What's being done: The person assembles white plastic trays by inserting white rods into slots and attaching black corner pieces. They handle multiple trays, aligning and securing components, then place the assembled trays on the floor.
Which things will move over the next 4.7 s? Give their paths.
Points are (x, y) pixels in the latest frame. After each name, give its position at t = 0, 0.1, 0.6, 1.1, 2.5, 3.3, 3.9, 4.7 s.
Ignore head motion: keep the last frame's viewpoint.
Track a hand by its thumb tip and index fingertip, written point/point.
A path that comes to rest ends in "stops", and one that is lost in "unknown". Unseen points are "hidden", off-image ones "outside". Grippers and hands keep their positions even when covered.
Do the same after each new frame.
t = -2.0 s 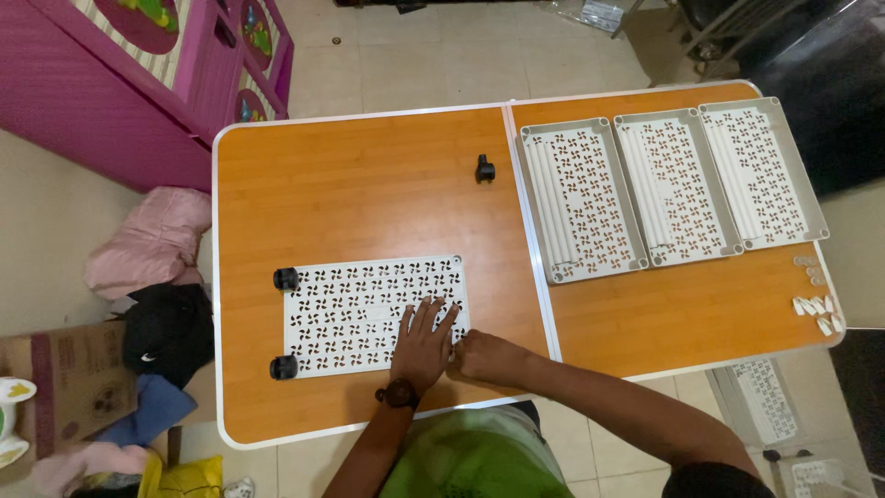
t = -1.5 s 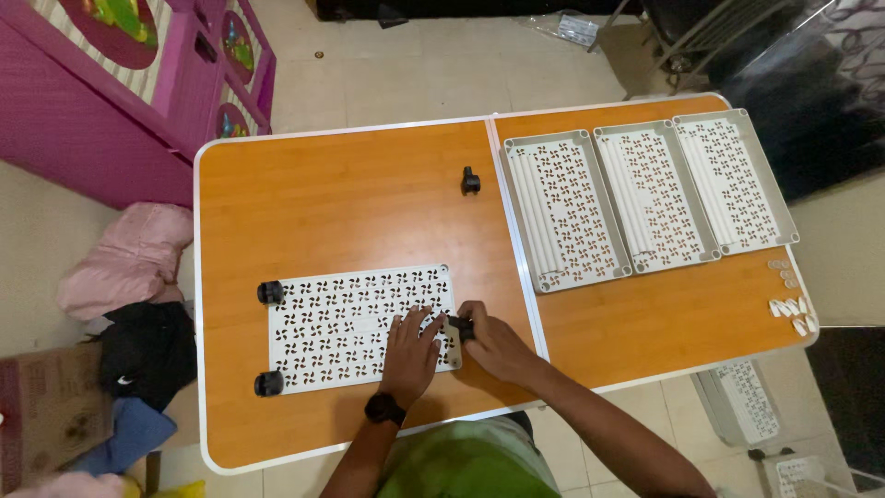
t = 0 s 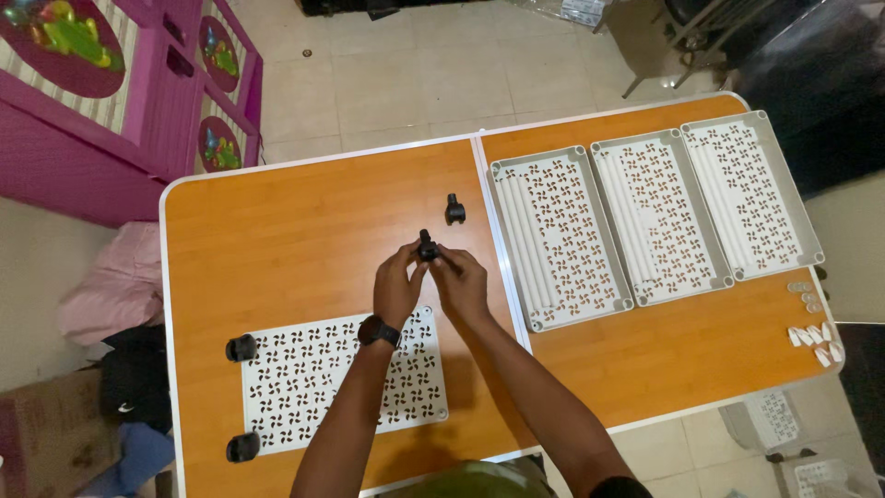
white perforated plastic tray: (343, 379) (343, 379) (343, 379) (343, 379) (352, 365) (344, 353) (354, 363) (353, 367)
black caster wheel: (427, 249) (425, 235) (424, 207) stops
black caster wheel: (241, 349) (241, 349) (241, 349) (241, 349) (311, 281) (418, 300) (440, 349) (441, 354)
black caster wheel: (242, 447) (242, 447) (242, 447) (242, 447) (223, 361) (324, 286) (368, 319) (368, 319)
left hand: (427, 263)/(418, 242) (423, 251)/(416, 229) (421, 224)/(415, 202) (425, 226)/(409, 198) (369, 399)/(327, 379) (401, 387)/(361, 333) (391, 418)/(383, 352) (421, 384)/(384, 342)
right hand: (435, 262)/(436, 248) (433, 250)/(436, 237) (429, 242)/(433, 219) (429, 260)/(434, 241) (425, 396)/(436, 391) (372, 477)/(368, 468) (445, 369)/(429, 351) (440, 361)/(437, 342)

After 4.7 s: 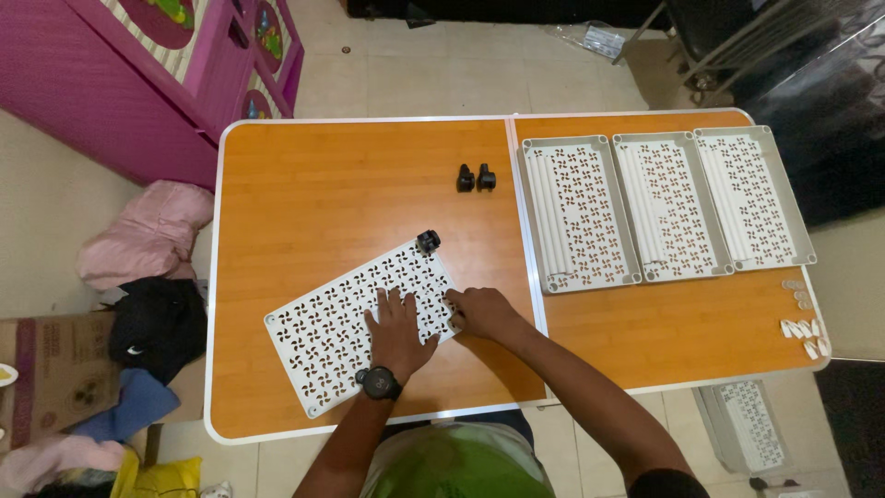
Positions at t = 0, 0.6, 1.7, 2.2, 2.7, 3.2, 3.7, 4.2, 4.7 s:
white perforated plastic tray: (364, 326) (361, 329) (344, 326) (346, 328) (346, 331) (347, 332) (348, 330) (343, 334) (339, 329)
black caster wheel: (456, 313) (460, 320) (442, 320) (445, 327) (449, 330) (449, 329) (450, 326) (460, 306) (476, 266)
left hand: (435, 338)/(406, 295) (433, 335)/(403, 296) (438, 316)/(432, 289) (441, 317)/(433, 285) (441, 319)/(432, 287) (442, 319)/(433, 287) (442, 320)/(435, 285) (437, 313)/(427, 285) (456, 298)/(444, 269)
right hand: (454, 320)/(453, 304) (462, 332)/(465, 319) (440, 329)/(450, 325) (445, 334)/(449, 328) (441, 335)/(446, 326) (442, 332)/(447, 328) (442, 337)/(447, 331) (446, 311)/(453, 299) (478, 270)/(478, 257)

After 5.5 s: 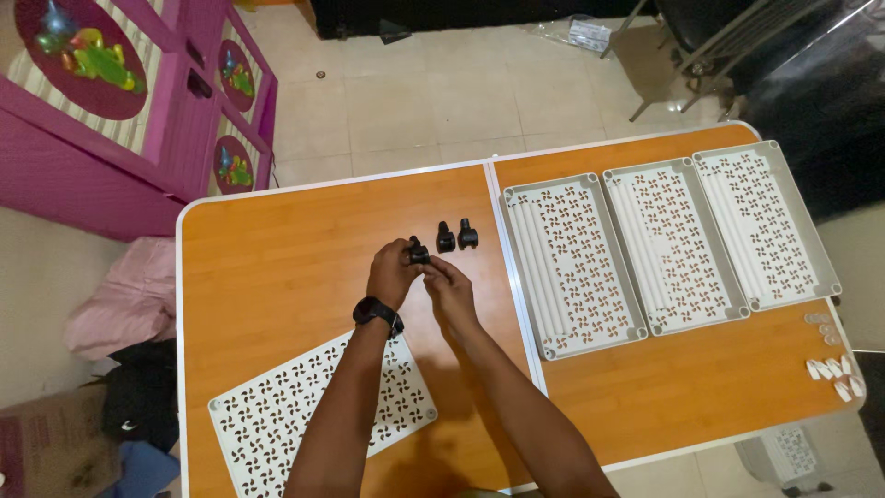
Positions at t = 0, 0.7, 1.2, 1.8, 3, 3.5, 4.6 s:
white perforated plastic tray: (321, 415) (321, 415) (321, 415) (307, 425) (310, 411) (296, 429) (310, 429)
black caster wheel: (379, 350) (379, 350) (379, 350) (358, 347) (364, 328) (318, 345) (393, 279)
left hand: (419, 267)/(410, 245) (409, 265)/(398, 231) (348, 340)/(336, 317) (357, 356)/(338, 334) (368, 335)/(357, 314) (361, 327)/(347, 316) (396, 297)/(384, 268)
right hand: (430, 276)/(427, 259) (430, 287)/(429, 272) (405, 369)/(391, 320) (369, 332)/(377, 313) (367, 315)/(381, 311) (319, 331)/(338, 327) (406, 293)/(407, 274)

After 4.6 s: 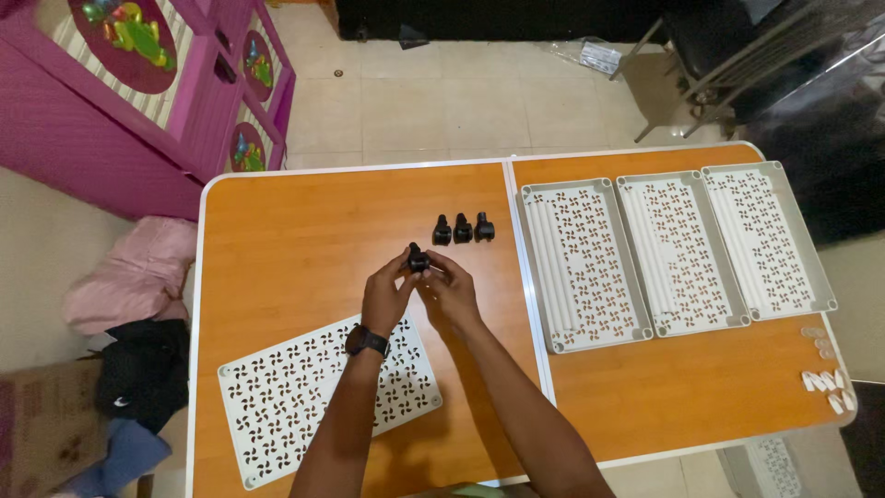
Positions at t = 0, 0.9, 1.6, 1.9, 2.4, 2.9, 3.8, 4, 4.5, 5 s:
white perforated plastic tray: (329, 396) (329, 396) (338, 374) (330, 372) (372, 396) (403, 386) (415, 375) stops
black caster wheel: (418, 259) (417, 240) (417, 240) (417, 240) (417, 240) (417, 240) (417, 240) (417, 240) (417, 240) (413, 250)
left hand: (419, 276)/(409, 248) (410, 259)/(396, 230) (252, 369)/(247, 380) (221, 372)/(229, 370) (244, 427)/(247, 419) (298, 450)/(300, 436) (320, 442)/(314, 428) (309, 432)/(301, 419) (397, 284)/(388, 266) (407, 268)/(401, 237)
right hand: (427, 275)/(428, 257) (428, 275)/(431, 262) (409, 314)/(418, 306) (415, 317)/(422, 297) (497, 393)/(496, 378) (502, 424)/(504, 407) (508, 409)/(519, 388) (524, 413)/(536, 396) (470, 328)/(472, 312) (419, 283)/(428, 251)

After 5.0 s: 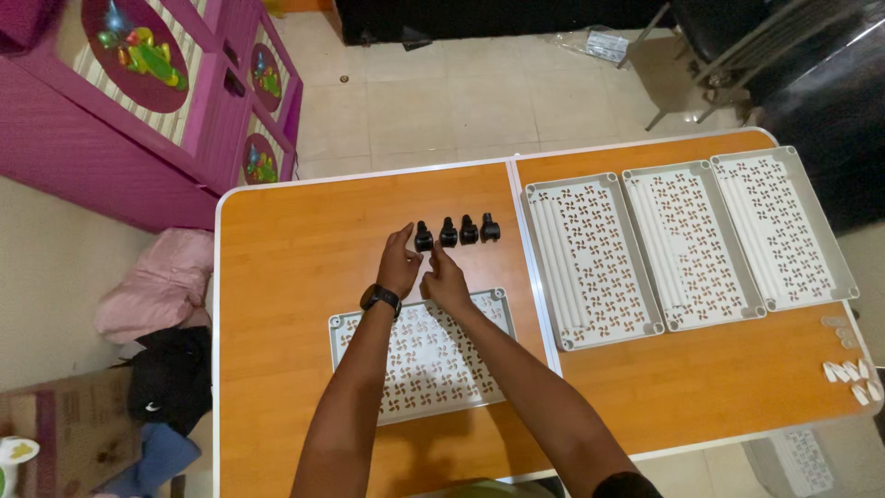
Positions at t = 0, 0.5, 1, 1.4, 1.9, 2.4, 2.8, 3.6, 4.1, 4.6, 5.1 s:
black caster wheel: (448, 234) (448, 234) (448, 234) (448, 234) (448, 234) (448, 234) (441, 234) (430, 322) (426, 353) (427, 349) (424, 346)
black caster wheel: (423, 238) (413, 247) (410, 326) (408, 329) (400, 340) stops
left hand: (418, 257)/(411, 226) (412, 261)/(406, 236) (413, 341)/(403, 313) (407, 343)/(400, 317) (393, 327)/(379, 305) (437, 253)/(426, 226) (432, 256)/(433, 221) (431, 336)/(425, 311) (427, 368)/(422, 347) (427, 364)/(423, 343) (436, 331)/(430, 312)
right hand: (430, 272)/(439, 239) (424, 282)/(426, 247) (428, 360)/(423, 325) (423, 358)/(421, 327) (443, 336)/(443, 307) (455, 272)/(456, 243) (449, 266)/(453, 234) (449, 343)/(442, 320) (447, 372)/(440, 348) (443, 369)/(437, 345) (468, 339)/(466, 316)

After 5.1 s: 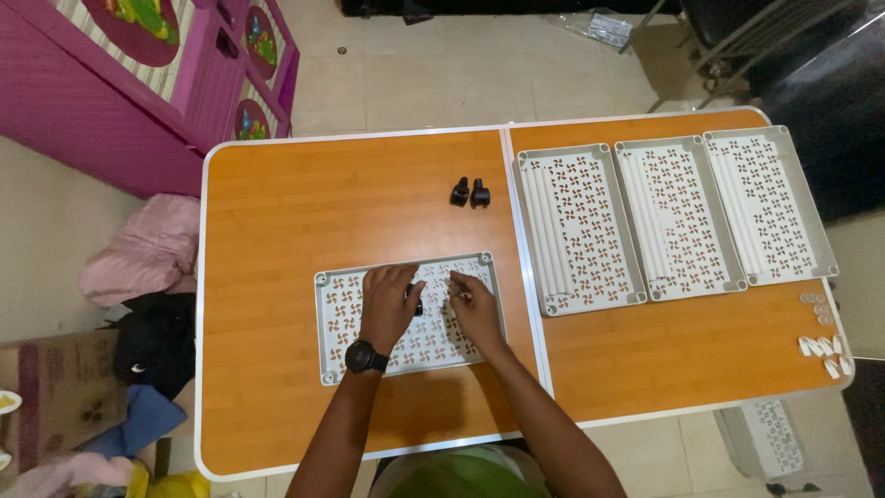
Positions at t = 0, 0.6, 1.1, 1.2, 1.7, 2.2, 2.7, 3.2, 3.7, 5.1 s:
black caster wheel: (480, 195) (480, 195) (480, 195) (480, 195) (480, 195) (480, 195) (480, 195) (480, 195) (469, 184) (468, 266)
black caster wheel: (459, 194) (459, 194) (445, 189) (442, 191) (435, 259) (435, 296) (434, 297) (447, 259) stops
left hand: (421, 285)/(415, 266) (431, 207)/(445, 174) (429, 215)/(442, 181) (427, 221)/(437, 186) (433, 288)/(429, 257) (437, 310)/(433, 291) (437, 311)/(432, 290) (458, 233)/(452, 214) (462, 204)/(460, 174) (464, 280)/(464, 262)
right hand: (454, 296)/(453, 274) (456, 224)/(461, 199) (451, 227)/(456, 200) (449, 231)/(455, 203) (448, 303)/(451, 272) (448, 331)/(451, 300) (448, 328)/(452, 299) (496, 248)/(504, 229) (484, 206)/(487, 179) (475, 291)/(476, 263)

